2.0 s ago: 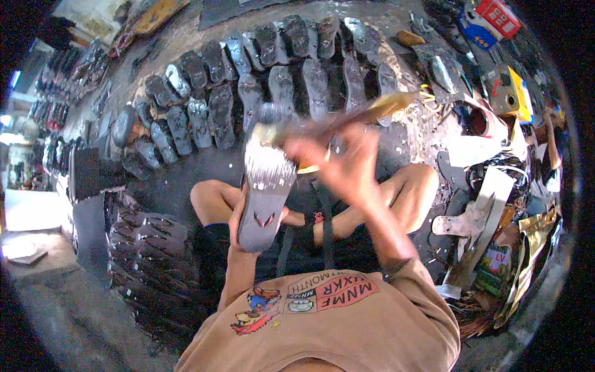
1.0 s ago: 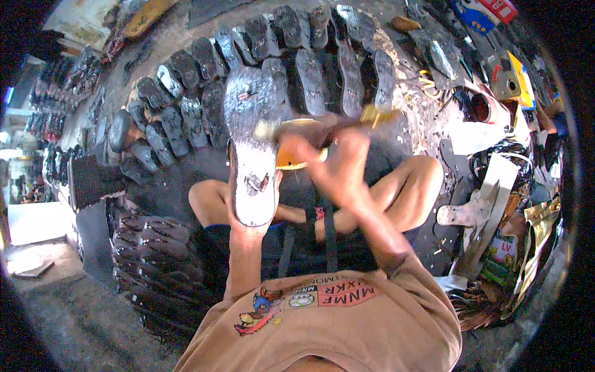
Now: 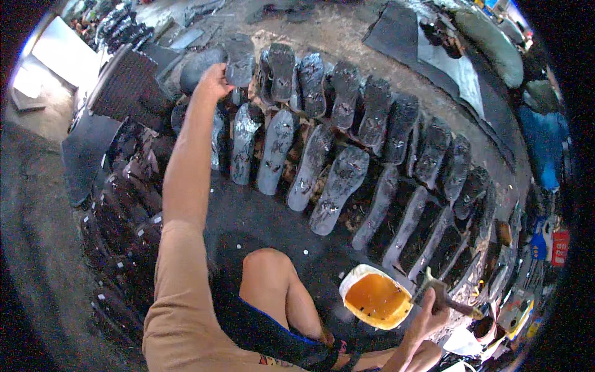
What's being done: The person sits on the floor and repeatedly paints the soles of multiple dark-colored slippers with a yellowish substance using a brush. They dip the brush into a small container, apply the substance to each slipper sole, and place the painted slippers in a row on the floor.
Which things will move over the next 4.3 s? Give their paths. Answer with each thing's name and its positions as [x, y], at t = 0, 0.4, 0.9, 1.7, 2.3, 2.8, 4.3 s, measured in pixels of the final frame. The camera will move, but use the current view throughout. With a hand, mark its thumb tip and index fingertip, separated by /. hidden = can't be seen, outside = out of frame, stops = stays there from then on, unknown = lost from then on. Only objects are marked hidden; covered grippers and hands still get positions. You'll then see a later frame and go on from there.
wooden-handled glue brush: [446, 299] [467, 297] [399, 309] [426, 328] outside [475, 332] [409, 364]
dark slipper: [240, 61] [257, 83] stops
dark slipper: hidden hidden hidden [264, 316] [331, 344] [342, 337] [391, 344]
left hand: [228, 59]/[233, 60] [216, 104]/[215, 105] [125, 161]/[122, 166] [248, 330]/[256, 317] [284, 330]/[316, 328] [308, 335]/[321, 327] [346, 324]/[370, 314]
right hand: [432, 289]/[435, 288] [455, 302]/[473, 292] [393, 311]/[400, 309] [438, 330]/[433, 325] [361, 366]/[377, 364] [450, 334]/[459, 324] [394, 369]/[409, 358]

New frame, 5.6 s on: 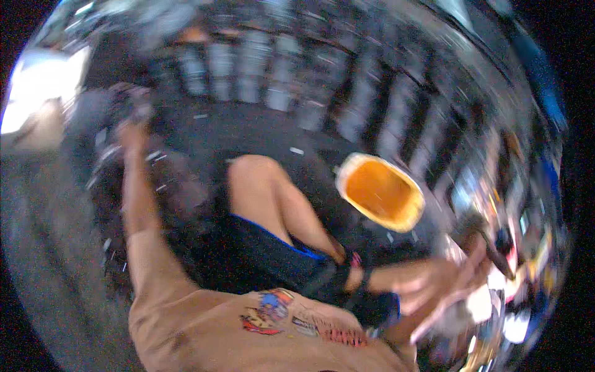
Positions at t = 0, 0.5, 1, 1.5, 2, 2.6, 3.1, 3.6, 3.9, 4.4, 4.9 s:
wooden-handled glue brush: [485, 244] [433, 204] [445, 215] [446, 190] [511, 203] [320, 338] [406, 282] [483, 215] [485, 229] [484, 229] [404, 201]
dark slipper: hidden [90, 120] [264, 203] [352, 238] [350, 241] [390, 209] [406, 205] [389, 246] [454, 106] [451, 138] [451, 138]
left hand: [136, 125]/[130, 131] [97, 141]/[93, 135] [257, 238]/[260, 212] [288, 240]/[332, 240] [293, 252]/[322, 245] [357, 228]/[362, 202] [374, 224]/[375, 199] [348, 223]/[366, 207] [424, 106]/[430, 101] [286, 102]/[289, 94] [125, 129]/[114, 135]
right hand: [475, 226]/[478, 231] [430, 205]/[433, 200] [466, 212]/[458, 199] [400, 208]/[417, 203] [471, 211]/[481, 201] [357, 289]/[369, 279] [387, 277]/[404, 266] [458, 216]/[459, 209] [482, 212]/[481, 211] [479, 222]/[479, 221] [397, 198]/[405, 197]

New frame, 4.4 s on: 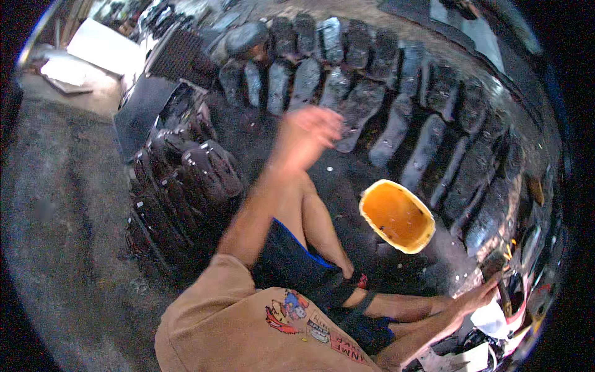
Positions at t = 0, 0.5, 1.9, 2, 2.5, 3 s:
wooden-handled glue brush: [500, 279] [419, 233] [423, 262] [489, 245] [334, 318] [364, 300]
dark slipper: hidden hidden [345, 232] [350, 237] [384, 213] [388, 197]
left hand: [330, 131]/[333, 125] [191, 129]/[180, 131] [301, 229]/[332, 242] [305, 236]/[337, 250] [352, 225]/[374, 215] [361, 209]/[384, 201]
right hand: [496, 270]/[498, 271] [413, 229]/[421, 229] [392, 250]/[408, 246] [446, 237]/[462, 231] [342, 302]/[358, 297] [364, 282]/[384, 272]

